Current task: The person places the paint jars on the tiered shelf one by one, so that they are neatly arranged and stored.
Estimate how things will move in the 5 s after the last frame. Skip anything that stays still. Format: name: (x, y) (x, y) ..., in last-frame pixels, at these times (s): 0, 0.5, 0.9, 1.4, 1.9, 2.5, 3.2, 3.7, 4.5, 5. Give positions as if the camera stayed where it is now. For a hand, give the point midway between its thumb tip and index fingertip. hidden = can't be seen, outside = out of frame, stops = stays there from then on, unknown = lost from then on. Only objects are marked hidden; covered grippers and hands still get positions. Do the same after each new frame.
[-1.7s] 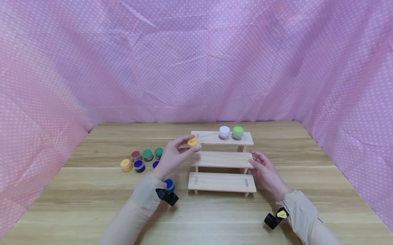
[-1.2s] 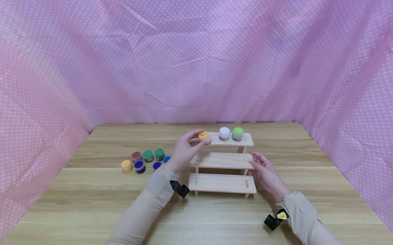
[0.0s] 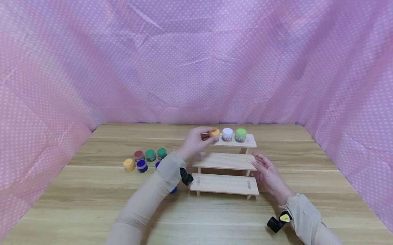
left hand: (217, 135) (217, 134) (216, 132) (210, 134) (203, 139) (195, 150) (176, 160) (169, 169) (171, 179) (171, 183)

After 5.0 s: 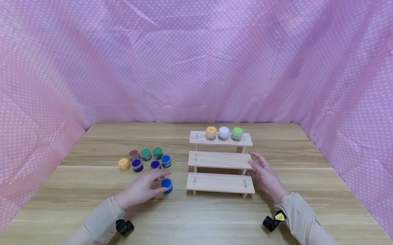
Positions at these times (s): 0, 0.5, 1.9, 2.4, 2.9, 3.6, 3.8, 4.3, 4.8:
blue paint jar: (167, 186) (167, 186) (167, 185) (169, 183) (167, 174) (169, 166) (170, 163) (176, 157) (184, 149)
left hand: (167, 183) (167, 188) (166, 186) (168, 183) (165, 173) (166, 165) (167, 163) (174, 156) (181, 147)

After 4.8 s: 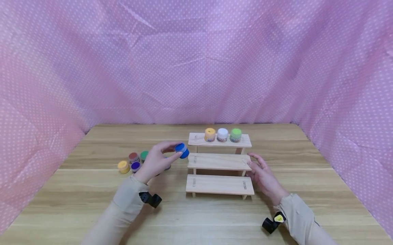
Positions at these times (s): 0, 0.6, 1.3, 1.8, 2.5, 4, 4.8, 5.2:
blue paint jar: (182, 150) (190, 142) (194, 137) (196, 136) stops
left hand: (180, 149) (188, 140) (192, 135) (195, 134) (196, 133) (176, 137) (167, 158) (165, 161)

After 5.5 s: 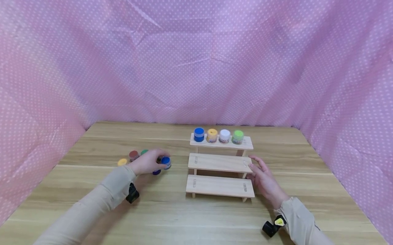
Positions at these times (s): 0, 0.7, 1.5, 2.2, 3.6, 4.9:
blue paint jar: (166, 163) (168, 163) (174, 166) (174, 170) (175, 155) (215, 156)
left hand: (166, 162) (166, 162) (174, 165) (173, 171) (173, 155) (214, 155)

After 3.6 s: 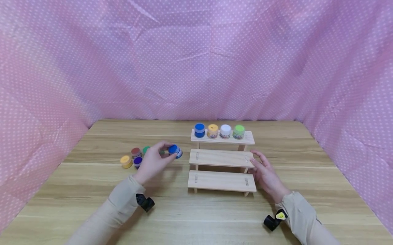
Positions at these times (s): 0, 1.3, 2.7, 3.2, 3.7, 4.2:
blue paint jar: (176, 152) (215, 152) (236, 154) stops
left hand: (174, 151) (215, 151) (238, 153) stops

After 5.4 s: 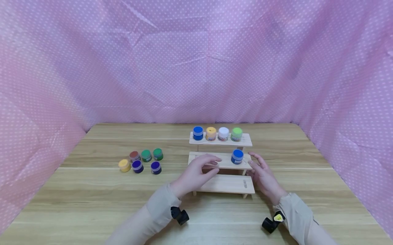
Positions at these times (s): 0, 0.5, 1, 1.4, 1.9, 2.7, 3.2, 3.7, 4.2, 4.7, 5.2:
left hand: (219, 167) (200, 170) (179, 165) (160, 164) (147, 164) (148, 165) (152, 165) (154, 166) (155, 167) stops

